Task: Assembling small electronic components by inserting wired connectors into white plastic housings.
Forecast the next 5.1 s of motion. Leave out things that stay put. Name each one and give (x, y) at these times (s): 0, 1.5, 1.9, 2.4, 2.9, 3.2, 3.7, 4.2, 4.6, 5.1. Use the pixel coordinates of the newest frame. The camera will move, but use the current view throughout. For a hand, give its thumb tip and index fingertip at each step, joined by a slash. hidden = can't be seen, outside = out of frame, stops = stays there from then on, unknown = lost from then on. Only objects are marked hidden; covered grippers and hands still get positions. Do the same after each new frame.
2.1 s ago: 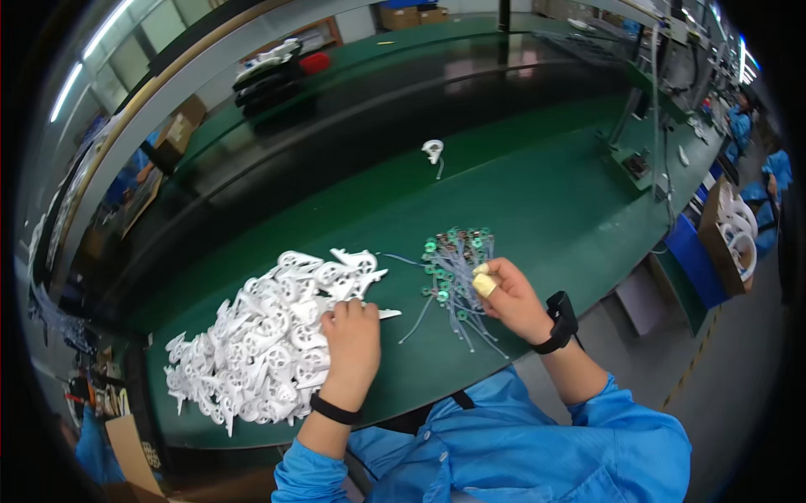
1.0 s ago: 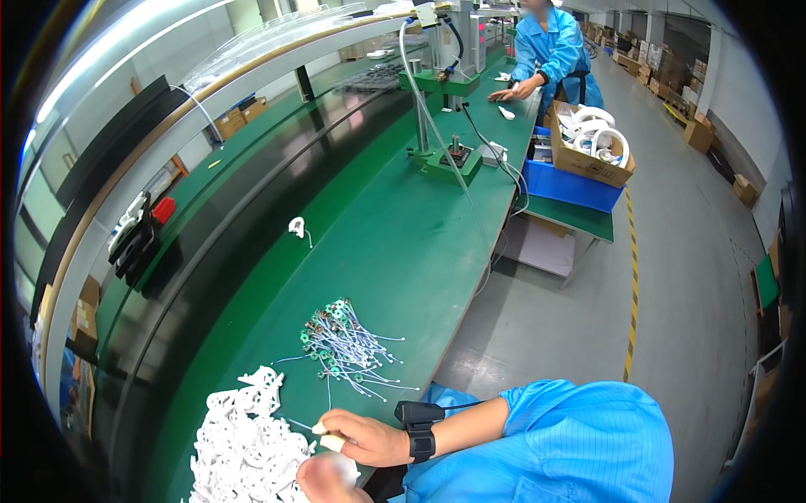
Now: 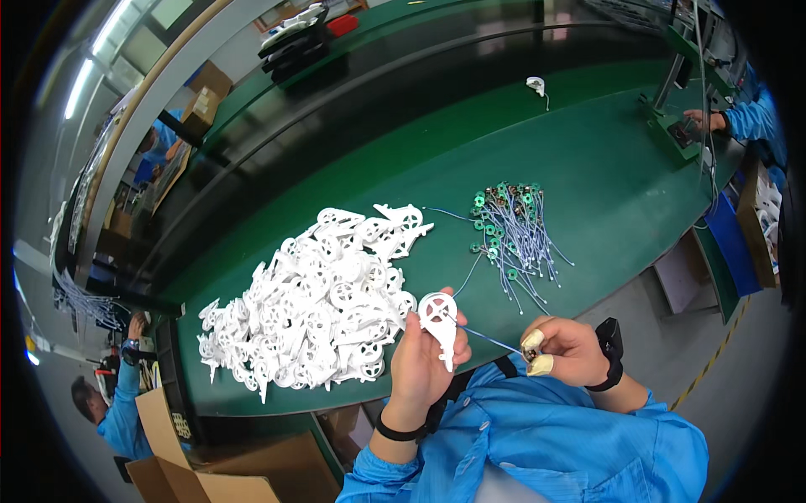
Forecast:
white plastic housing: (440, 322) (497, 323) (493, 315) (507, 312) (503, 308) (502, 311) (448, 330) (456, 345) (448, 338) (438, 329)
green connector with blue wire: (529, 353) (512, 325) (512, 313) (521, 309) (516, 307) (519, 312) (458, 330) (454, 331) (451, 332) (447, 333)
white plastic housing: hidden hidden hidden (599, 93) (599, 93) (599, 93) (599, 93) (589, 85) (587, 93) (587, 194)
white plastic housing: hidden hidden hidden hidden (664, 186) (664, 186) (644, 187) (607, 178) stops
left hand: (405, 311)/(446, 291) (493, 337)/(496, 307) (488, 334)/(488, 302) (505, 335)/(497, 298) (503, 326)/(494, 293) (507, 324)/(500, 296) (455, 335)/(454, 321) (455, 353)/(451, 339) (442, 347)/(440, 334) (445, 337)/(445, 320)
right hand: (534, 369)/(528, 343) (518, 331)/(514, 319) (513, 322)/(505, 304) (520, 320)/(517, 303) (519, 318)/(517, 304) (526, 326)/(526, 308) (610, 177)/(634, 159) (579, 93)/(593, 80) (580, 105)/(586, 86) (621, 155)/(627, 139)

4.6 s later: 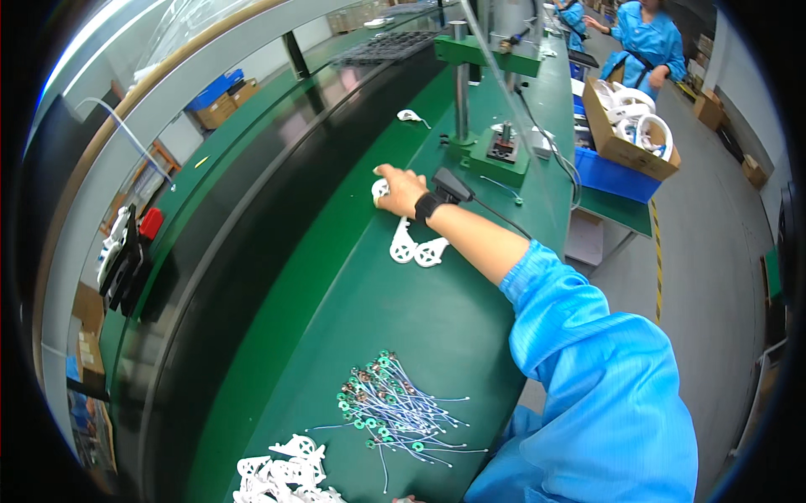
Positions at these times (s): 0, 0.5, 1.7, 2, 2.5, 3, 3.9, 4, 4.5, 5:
white plastic housing: (380, 191) (439, 308) stops
left hand: outside/(401, 502) outside/(395, 493) outside outside outside outside outside outside outside outside
right hand: (383, 201)/(379, 173) (451, 233)/(449, 209) (430, 420)/(410, 416) (455, 498)/(438, 489) outside outside outside outside outside outside

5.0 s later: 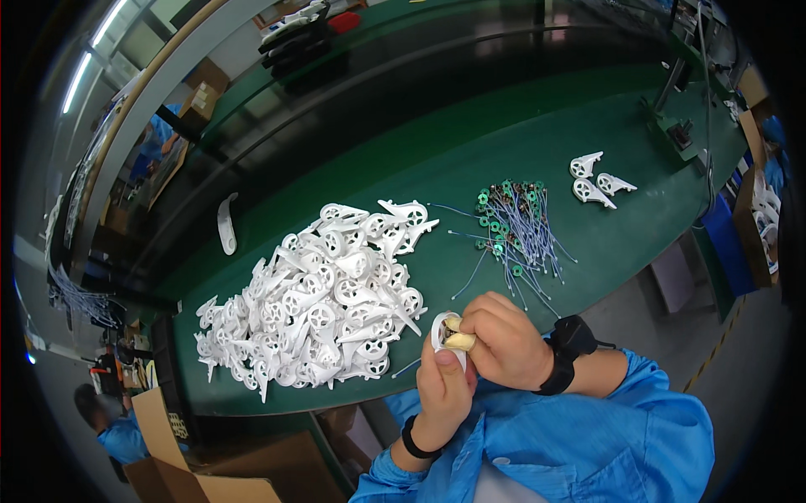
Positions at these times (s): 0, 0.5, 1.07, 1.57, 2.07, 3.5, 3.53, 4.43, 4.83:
white plastic housing: (446, 338) (431, 355) (415, 355) (408, 337) (532, 70) stops
green connector with blue wire: (450, 332) (430, 348) (419, 351) (411, 326) (540, 76) stops
white plastic housing: hidden hidden hidden hidden (396, 301) (409, 340) (408, 340) (439, 338) (447, 341)
green connector with blue wire: hidden hidden hidden hidden (500, 233) (497, 334) (496, 335) (451, 337) (451, 339)
left hand: (439, 349)/(456, 321) (426, 340)/(464, 334) (448, 339)/(464, 316) (421, 333)/(427, 312) (411, 314)/(389, 300) (388, 339)/(422, 309) (388, 341)/(418, 308) (440, 360)/(437, 315) (441, 360)/(440, 315)
right hand: (474, 338)/(462, 328) (475, 338)/(458, 326) (479, 327)/(472, 323) (455, 302)/(457, 273) (511, 239)/(507, 226) (509, 335)/(494, 326) (508, 335)/(493, 326) (468, 343)/(458, 328) (473, 342)/(466, 332)

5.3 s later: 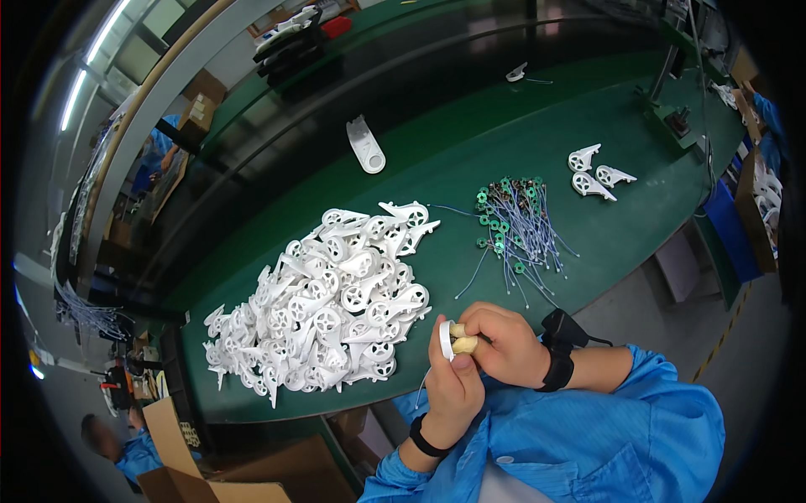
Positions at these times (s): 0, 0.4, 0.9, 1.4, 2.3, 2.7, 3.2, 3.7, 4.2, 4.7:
white plastic housing: (447, 341) (443, 342) (441, 345) (435, 333) (468, 110) stops
green connector with blue wire: (455, 337) (443, 336) (438, 339) (432, 334) (472, 112) stops
white plastic housing: (589, 186) (589, 186) (589, 186) (589, 186) (589, 186) (592, 190) (461, 325) (434, 347) (424, 364) (438, 372)
green connector with blue wire: hidden hidden hidden hidden hidden hidden hidden (489, 238) (615, 223) (538, 309)
left hand: (464, 354)/(440, 318) (424, 346)/(446, 317) (409, 348)/(455, 321) (439, 348)/(439, 318) (424, 356)/(430, 344) (483, 333)/(492, 349) (468, 327)/(452, 302) (454, 365)/(435, 316) (451, 396)/(436, 330) (469, 392)/(434, 333)
right hand: (469, 341)/(471, 339) (459, 342)/(458, 332) (466, 348)/(452, 328) (453, 342)/(456, 332) (495, 186)/(495, 174) (608, 215)/(603, 200) (501, 334)/(496, 319) (491, 245)/(489, 234) (612, 230)/(615, 208) (533, 334)/(549, 288)

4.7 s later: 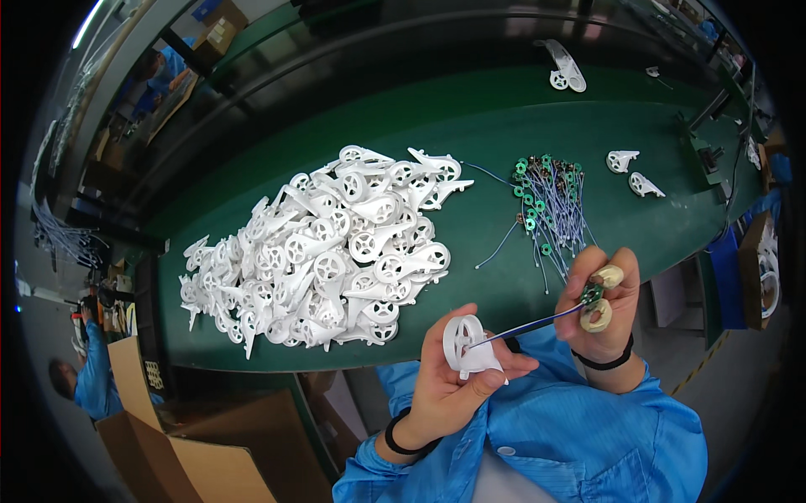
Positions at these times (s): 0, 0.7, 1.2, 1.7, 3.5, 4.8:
white plastic housing: (470, 348) (474, 331) (483, 325) (487, 318) (476, 321) (488, 327)
green connector with blue wire: (592, 296) (482, 332) (488, 328) (493, 317) (474, 314) (489, 326)
left hand: (497, 375)/(462, 301) (492, 361)/(466, 304) (497, 353)/(479, 299) (496, 344)/(477, 294) (448, 328)/(480, 308) (484, 346)/(482, 311)
right hand: (586, 321)/(603, 276) (496, 344)/(488, 325) (503, 331)/(500, 318) (508, 321)/(503, 305) (492, 326)/(492, 312) (509, 334)/(500, 329)

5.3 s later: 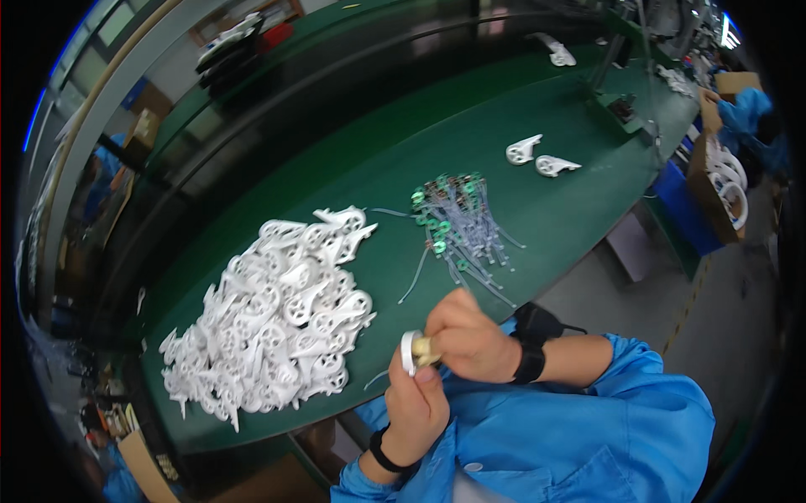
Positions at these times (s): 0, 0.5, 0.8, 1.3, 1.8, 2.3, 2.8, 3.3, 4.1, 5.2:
white plastic housing: (411, 352) (385, 362) (373, 364) (385, 363) (385, 358) (377, 337) (400, 314) (404, 302) (397, 69) (397, 69)
white plastic housing: (523, 150) (523, 150) (523, 150) (523, 150) (523, 150) (523, 150) (523, 150) (523, 150) (506, 147) (371, 352)
green connector with blue wire: (419, 348) (387, 354) (374, 356) (384, 359) (385, 347) (382, 335) (412, 309) (403, 295) (404, 68) (404, 68)
left hand: (423, 367)/(408, 339) (386, 366)/(421, 339) (377, 372)/(416, 346) (397, 367)/(421, 347) (371, 355)/(426, 345) (405, 355)/(405, 320) (407, 342)/(391, 315) (382, 319)/(370, 295) (407, 334)/(420, 346) (354, 364)/(377, 326)
right hand: (436, 345)/(431, 351) (425, 358)/(408, 331) (433, 353)/(408, 317) (412, 364)/(394, 350) (438, 335)/(415, 307) (423, 346)/(415, 323) (418, 325)/(407, 322) (395, 300)/(391, 273) (510, 159)/(500, 139) (442, 274)/(432, 266)

